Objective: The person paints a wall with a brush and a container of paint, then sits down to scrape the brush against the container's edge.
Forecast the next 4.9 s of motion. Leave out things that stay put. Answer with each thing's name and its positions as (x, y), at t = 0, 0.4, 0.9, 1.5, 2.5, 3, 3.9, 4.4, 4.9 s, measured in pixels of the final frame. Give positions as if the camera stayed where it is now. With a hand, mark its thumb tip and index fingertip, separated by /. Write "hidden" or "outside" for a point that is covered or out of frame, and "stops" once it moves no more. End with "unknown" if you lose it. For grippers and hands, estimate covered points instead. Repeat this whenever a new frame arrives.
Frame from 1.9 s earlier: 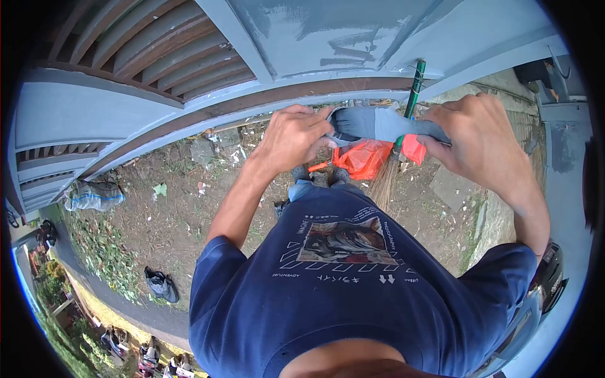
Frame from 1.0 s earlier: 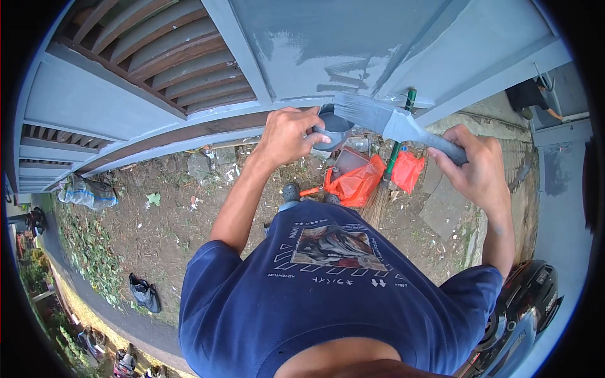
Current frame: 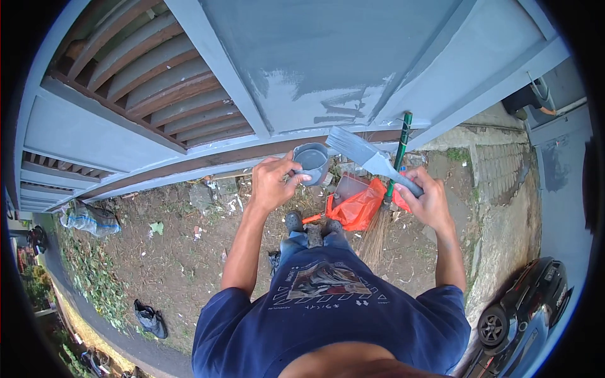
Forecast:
grey paint brush: (378, 163) (379, 112) (309, 114) (383, 111) (329, 120) (345, 124) (368, 131) (346, 134) (310, 144)
small grey paint cup: (311, 163) (299, 158) (266, 187) (291, 194) (274, 193) (292, 194) (306, 188) (300, 190) (303, 191)
left hand: (306, 177)/(298, 169) (294, 174)/(287, 166) (265, 199)/(257, 195) (288, 206)/(282, 204) (272, 204)/(264, 201) (292, 202)/(287, 200) (306, 193)/(302, 190) (300, 195)/(296, 193) (302, 196)/(299, 194)
right hand: (399, 186)/(409, 182) (373, 144)/(379, 143) (302, 139)/(311, 127) (372, 135)/(380, 127) (325, 141)/(332, 132) (356, 140)/(362, 133) (368, 142)/(372, 142) (349, 145)/(352, 145) (319, 155)/(321, 154)

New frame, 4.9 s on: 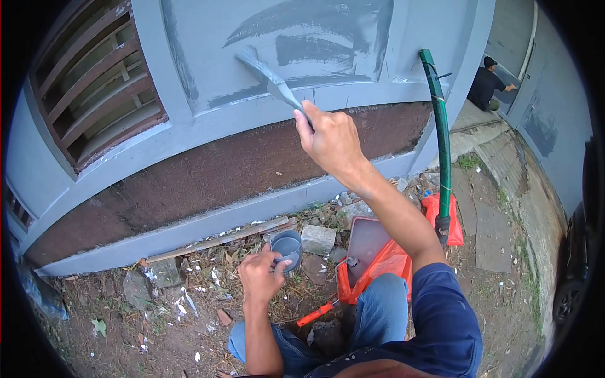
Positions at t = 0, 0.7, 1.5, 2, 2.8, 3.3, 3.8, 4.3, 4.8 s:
grey paint brush: (277, 85) (268, 101) (298, 109) (390, 100) (402, 96) (270, 103) (378, 52) (206, 68) (303, 26)
small grey paint cup: (285, 249) (294, 248) (297, 250) (296, 250) (299, 257) (303, 258) (294, 265) (293, 261) (287, 261)
left hand: (285, 261)/(277, 258) (294, 261)/(285, 256) (296, 262)/(288, 259) (295, 264)/(288, 260) (300, 271)/(290, 265) (304, 272)/(293, 266) (297, 280)/(286, 274) (297, 274)/(286, 267) (290, 271)/(280, 268)
right hand: (303, 114)/(308, 112) (293, 129)/(300, 130) (321, 135)/(326, 135) (402, 119)/(405, 121) (413, 118)/(418, 119) (285, 129)/(294, 130) (387, 79)/(392, 75) (228, 92)/(233, 90) (316, 57)/(323, 54)

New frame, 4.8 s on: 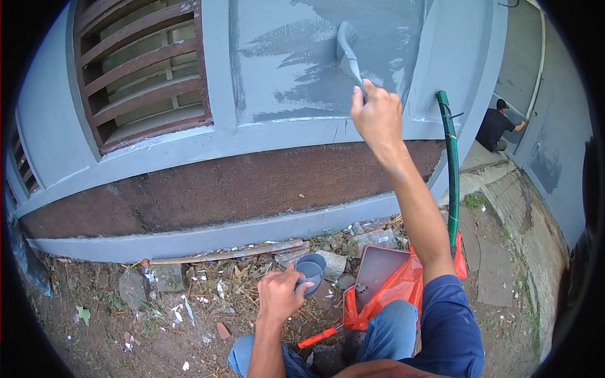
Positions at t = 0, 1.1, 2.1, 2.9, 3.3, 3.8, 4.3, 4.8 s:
grey paint brush: (351, 62) hidden (332, 312) (313, 322) (312, 324) (312, 320) (314, 320) (321, 317)
small grey paint cup: (309, 272) (304, 288) (314, 326) stops
left hand: (309, 283)/(301, 279) (305, 296)/(297, 292) (310, 334)/(309, 332) (298, 324)/(297, 319) (307, 317)/(294, 312) (304, 317)/(293, 307) (306, 316)/(292, 306) (306, 312)/(290, 309)
right hand: (359, 91)/(364, 89) (343, 230)/(342, 224) (347, 304)/(350, 300) (325, 322)/(325, 319) (325, 325)/(324, 322) (310, 322)/(316, 316) (314, 322)/(315, 317) (329, 314)/(327, 310)

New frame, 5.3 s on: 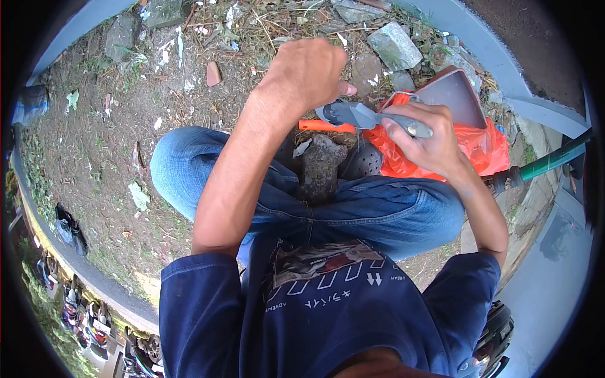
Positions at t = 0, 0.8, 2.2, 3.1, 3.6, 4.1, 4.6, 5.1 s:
right hand: (388, 125)/(390, 115) (387, 129)/(389, 119) (377, 130)/(377, 119) (375, 129)/(375, 117) (375, 130)/(375, 118) (375, 131)/(376, 119) (379, 127)/(379, 117) (380, 126)/(380, 117)

